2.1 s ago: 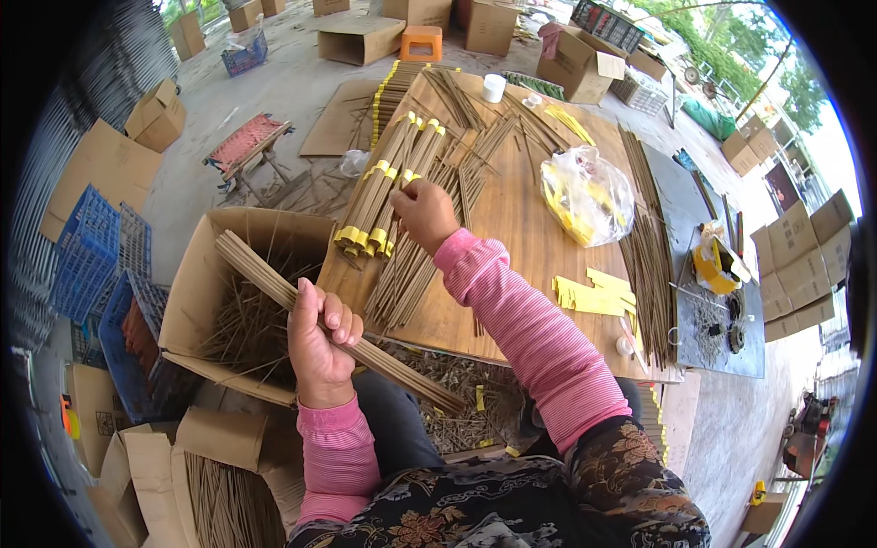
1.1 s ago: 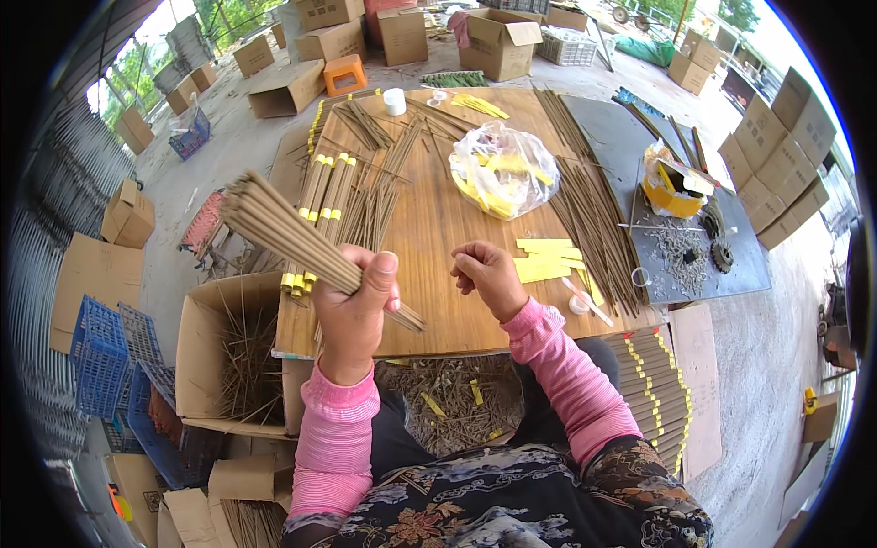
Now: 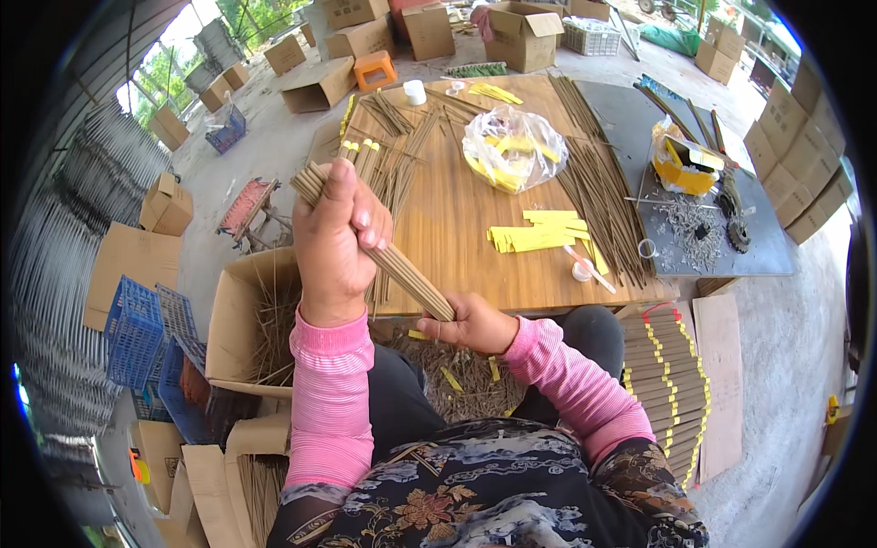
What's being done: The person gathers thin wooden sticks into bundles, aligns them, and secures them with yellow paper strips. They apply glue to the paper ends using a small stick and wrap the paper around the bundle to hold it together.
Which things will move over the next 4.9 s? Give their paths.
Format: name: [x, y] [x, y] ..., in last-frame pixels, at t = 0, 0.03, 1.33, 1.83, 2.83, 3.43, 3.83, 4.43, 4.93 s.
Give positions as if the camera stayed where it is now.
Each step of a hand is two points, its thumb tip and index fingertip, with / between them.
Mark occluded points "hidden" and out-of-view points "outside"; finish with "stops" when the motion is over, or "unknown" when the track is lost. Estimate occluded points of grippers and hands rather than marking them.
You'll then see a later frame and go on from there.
bundle of thin brown sticks: [384, 255] [384, 252] [390, 220] [373, 255] [529, 324] [517, 358] [484, 359] [446, 321] [429, 302]
left hand: [338, 166]/[352, 198] [342, 164]/[354, 196] [434, 224]/[430, 238] [429, 260]/[424, 264] [504, 379]/[499, 357] [474, 403]/[481, 400] [449, 397]/[462, 408] [426, 351]/[442, 368] [411, 327]/[428, 346]
right hand: [421, 331]/[423, 323] [420, 325]/[420, 313] [414, 299]/[420, 292] [466, 300]/[465, 285] [512, 298]/[516, 319] [525, 311]/[526, 351] [485, 309]/[490, 342] [513, 209]/[482, 213] [535, 241]/[530, 235]

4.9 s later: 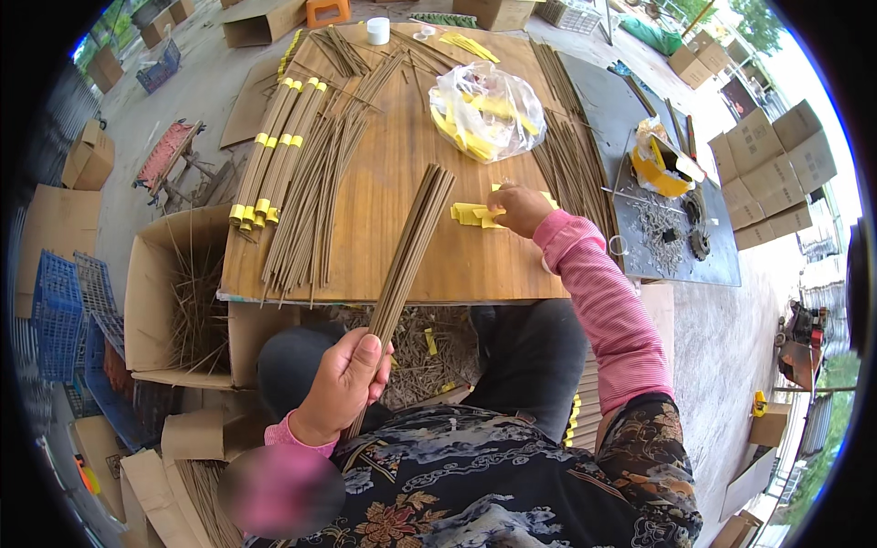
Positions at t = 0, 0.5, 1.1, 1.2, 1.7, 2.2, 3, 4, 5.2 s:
bundle of thin brown sticks: [392, 301] [389, 305] [381, 307] [381, 309] [383, 310] [398, 337] [415, 361] [417, 361] [421, 356]
yellow paper strip: [480, 212] [477, 207] [468, 208] [472, 210] [460, 195] [394, 382] [402, 395] [410, 392] [412, 395]
left hand: [372, 338]/[390, 354] [371, 339]/[389, 356] [364, 339]/[384, 357] [367, 342]/[384, 359] [367, 341]/[383, 360] [381, 370]/[399, 379] [392, 401]/[418, 382] [390, 385]/[420, 401] [396, 392]/[413, 378]
right hand: [499, 218]/[494, 210] [475, 200]/[485, 198] [464, 204]/[469, 201] [461, 204]/[462, 201] [461, 198]/[461, 193] [408, 383]/[414, 389] [409, 399]/[423, 400] [413, 404]/[429, 395] [419, 407]/[435, 394]

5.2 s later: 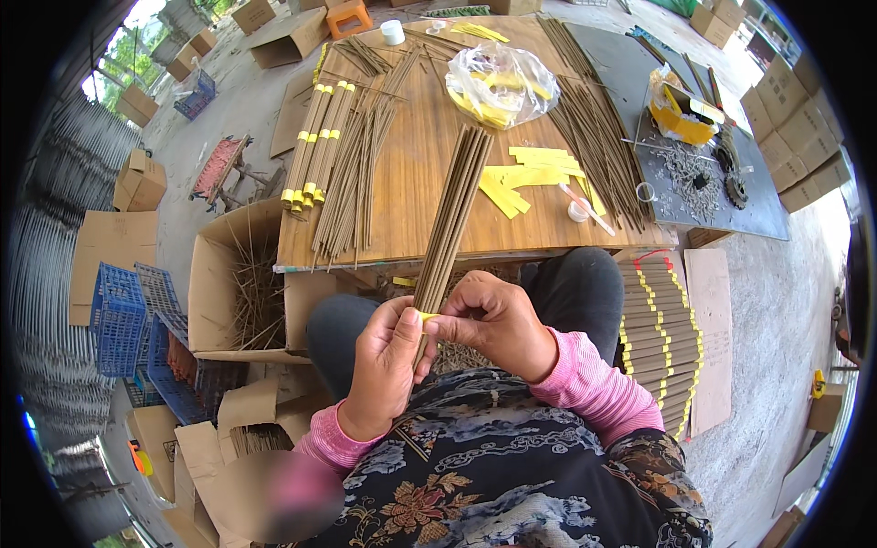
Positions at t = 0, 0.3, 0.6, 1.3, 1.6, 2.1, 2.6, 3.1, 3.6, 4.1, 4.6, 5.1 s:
bundle of thin brown sticks: [434, 281] [438, 281] [439, 279] [460, 286] [483, 292] [499, 307] [499, 303] [496, 301] [495, 296] [477, 278] [468, 283] [465, 287]
yellow paper strip: [428, 318] [431, 318] [431, 318] [436, 316] [442, 326] [441, 339] [436, 327] [457, 337] [468, 338] [466, 314] [457, 295] [452, 303]
left hand: [409, 309]/[431, 305] [413, 309]/[431, 313] [415, 308]/[431, 314] [434, 323]/[413, 273] [447, 336]/[406, 271] [451, 335]/[442, 290] [458, 330]/[474, 348] [460, 329]/[465, 301] [459, 332]/[464, 290] [443, 313]/[449, 275] [452, 313]/[450, 272] [456, 324]/[454, 279]
right hand: [433, 329]/[451, 320] [437, 330]/[457, 328] [439, 328]/[459, 324] [453, 337]/[447, 328] [468, 349]/[454, 334] [476, 364]/[458, 337] [476, 347]/[460, 327] [470, 312]/[473, 304] [472, 301]/[477, 295] [466, 292]/[467, 284] [460, 312]/[457, 301] [461, 315]/[457, 308]

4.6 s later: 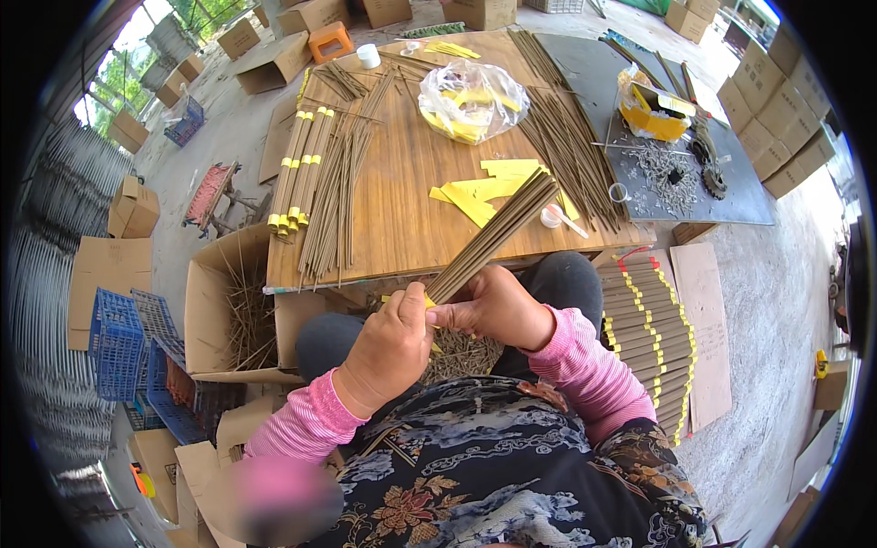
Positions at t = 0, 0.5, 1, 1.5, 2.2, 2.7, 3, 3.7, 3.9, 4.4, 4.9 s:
bundle of thin brown sticks: [438, 292] [436, 296] [440, 291] [368, 210] [368, 217] [370, 237] [361, 237] [385, 235] [375, 233] [385, 228] [416, 215]
yellow paper strip: [429, 304] [425, 312] [428, 311] [373, 236] [376, 237] [372, 254] [364, 257] [385, 268] [379, 262] [389, 253] [418, 239]
flat wooden glue stick: [565, 219] [565, 219] [565, 219] [554, 211] [438, 254] [387, 273] [399, 282] [404, 281] [404, 295] [580, 219] [567, 212]
left hand: [427, 322]/[421, 283] [430, 332]/[426, 289] [431, 317]/[437, 325] [356, 230]/[382, 225] [350, 233]/[391, 224] [351, 255]/[386, 241] [346, 260]/[375, 243] [362, 270]/[398, 256] [354, 260]/[394, 249] [362, 244]/[409, 243] [396, 231]/[434, 234]
right hand: [431, 319]/[429, 309] [433, 322]/[431, 316] [440, 329]/[440, 315] [566, 228]/[579, 228] [472, 296]/[450, 279] [444, 311]/[430, 276] [451, 316]/[437, 287] [452, 297]/[432, 297] [451, 307]/[434, 307] [602, 232]/[598, 223] [580, 221]/[576, 224]

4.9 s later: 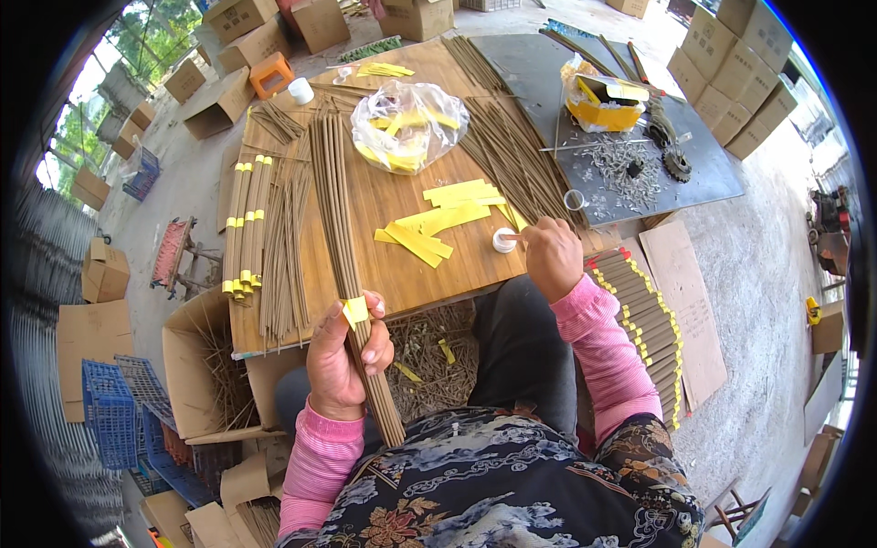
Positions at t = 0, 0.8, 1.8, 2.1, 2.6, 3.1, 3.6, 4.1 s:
bundle of thin brown sticks: [348, 285] [342, 293] [345, 311] [355, 308] [337, 299] [353, 283] [378, 304] [365, 336]
yellow paper strip: [355, 310] [346, 309] [344, 329] [355, 334] [343, 318] [358, 302] [384, 338] [370, 373]
flat wooden glue stick: [518, 237] [525, 239] [379, 337] [379, 321] [494, 232] [500, 232] [511, 239] [511, 239]
left hand: [331, 306]/[371, 301] [331, 306]/[365, 301] [324, 330]/[369, 317] [339, 330]/[380, 324] [321, 315]/[359, 309] [337, 299]/[372, 294] [379, 346]/[380, 308] [356, 386]/[387, 349]
right hand: [534, 242]/[531, 245] [546, 245]/[546, 236] [438, 341]/[425, 319] [441, 326]/[428, 306] [526, 252]/[525, 239] [516, 246]/[516, 236] [381, 369]/[371, 301] [385, 388]/[358, 350]

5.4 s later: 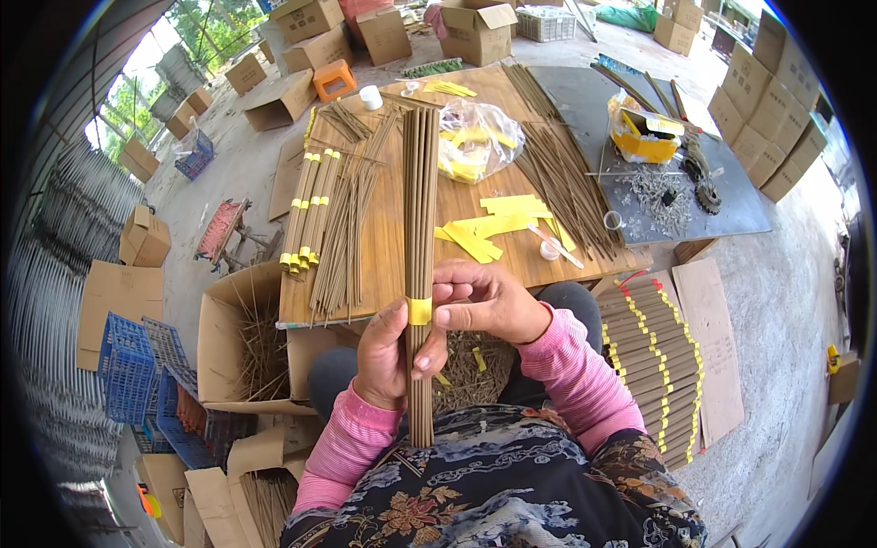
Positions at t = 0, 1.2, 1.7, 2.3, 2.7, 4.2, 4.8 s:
bundle of thin brown sticks: [419, 285] [380, 332] [391, 354] [406, 367] [412, 361] [386, 234] [394, 214]
left hand: [395, 297]/[447, 288] [322, 273]/[326, 245] [291, 252]/[314, 229] [305, 306]/[332, 238] [338, 304]/[347, 235] [399, 174]/[388, 169] [404, 156]/[399, 155]
right hand: [435, 318]/[421, 294] [367, 362]/[372, 340] [371, 367]/[385, 360] [380, 390]/[380, 373] [381, 383]/[374, 349] [367, 252]/[362, 237] [372, 239]/[370, 219]

